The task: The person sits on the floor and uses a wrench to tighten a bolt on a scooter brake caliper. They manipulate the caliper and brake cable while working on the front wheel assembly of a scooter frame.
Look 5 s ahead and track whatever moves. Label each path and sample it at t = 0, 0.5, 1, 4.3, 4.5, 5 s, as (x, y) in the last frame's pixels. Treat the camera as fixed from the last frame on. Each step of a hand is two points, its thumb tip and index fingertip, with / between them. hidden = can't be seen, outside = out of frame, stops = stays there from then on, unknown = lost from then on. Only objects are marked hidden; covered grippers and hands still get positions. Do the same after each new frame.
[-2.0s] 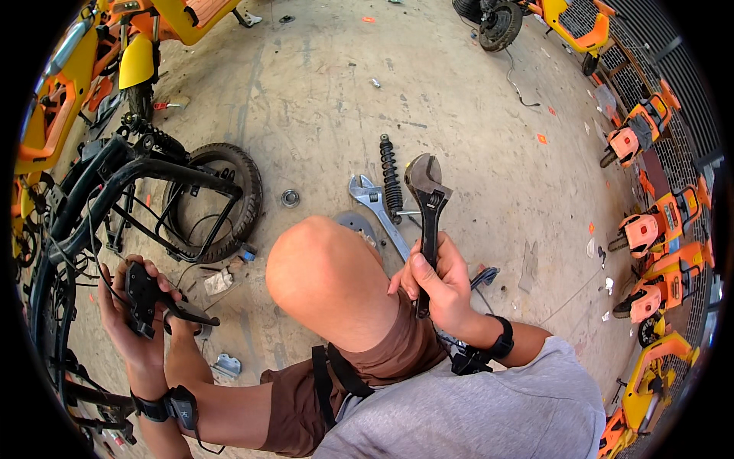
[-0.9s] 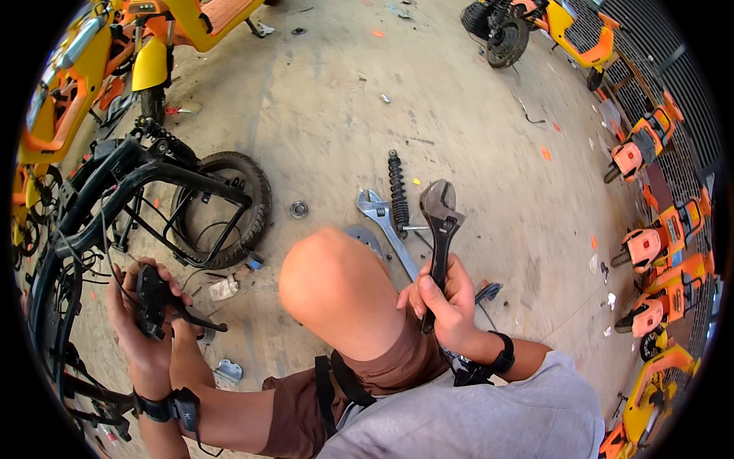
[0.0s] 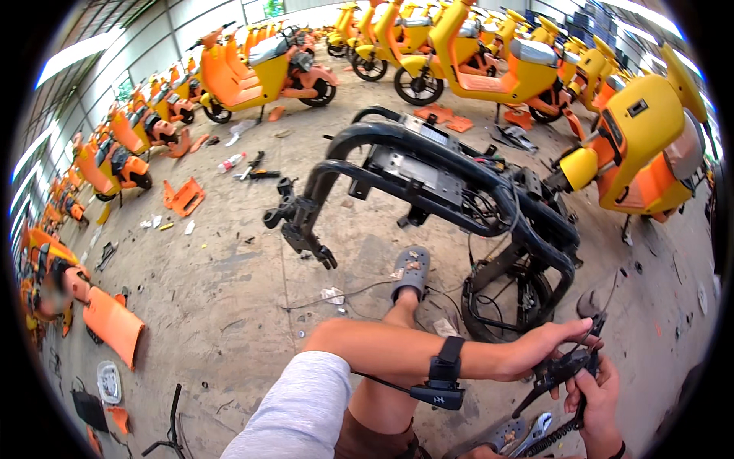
black adjustable wrench: (592, 356) (557, 364) (510, 342) (504, 353) (496, 372) (487, 365)
black brake lever assembly with cable: (562, 369) (549, 347) (505, 353) (505, 336) (500, 354) (489, 345)
left hand: (586, 316)/(596, 345) (560, 292)/(570, 329) (533, 313)/(522, 329) (534, 307)/(526, 332) (529, 318)/(520, 345) (515, 312)/(506, 339)
right hand: (582, 367)/(583, 366) (574, 349)/(560, 363) (661, 362)/(679, 327) unknown

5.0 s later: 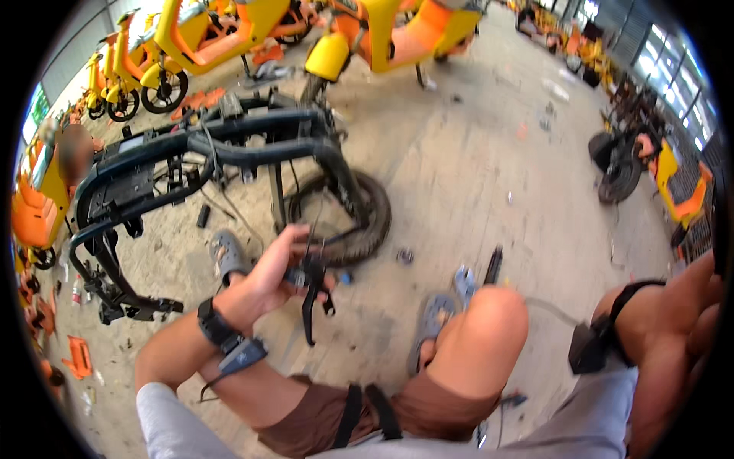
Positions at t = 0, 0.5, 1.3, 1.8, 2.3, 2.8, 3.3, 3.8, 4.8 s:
black adjustable wrench: (325, 296) (322, 294) (323, 295) (320, 292) (331, 287) (339, 263) (343, 262) (372, 277) (374, 279)
black brake lever assembly with cable: (310, 278) (308, 279) (313, 280) (308, 285) (318, 277) (318, 255) (305, 247) (276, 232) (298, 249)
left hand: (303, 232)/(328, 258) (305, 233)/(326, 255) (306, 238)/(326, 260) (307, 237)/(327, 258) (308, 234)/(337, 254) (299, 216)/(346, 233) (285, 203)/(332, 217) (243, 196)/(277, 185) (279, 225)/(308, 216)

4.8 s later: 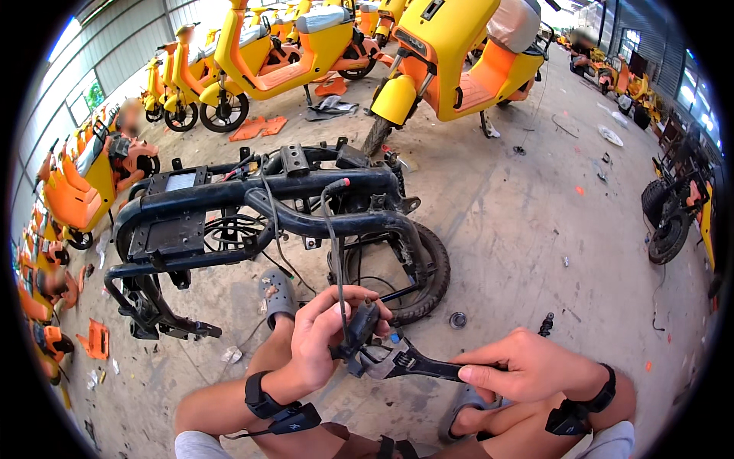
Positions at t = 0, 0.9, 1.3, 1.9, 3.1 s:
black adjustable wrench: (434, 367) (444, 372) (423, 373) (449, 344) (430, 353)
black brake lever assembly with cable: (359, 330) (370, 342) (361, 348) (329, 311) (337, 319)
left hand: (341, 306)/(372, 295) (368, 315)/(383, 316) (364, 315)/(379, 324) (301, 293)/(329, 269) (298, 302)/(331, 278)
right hand: (466, 375)/(447, 368) (461, 372)/(452, 374) (449, 379)/(450, 377) (475, 369)/(477, 336) (453, 377)/(452, 348)

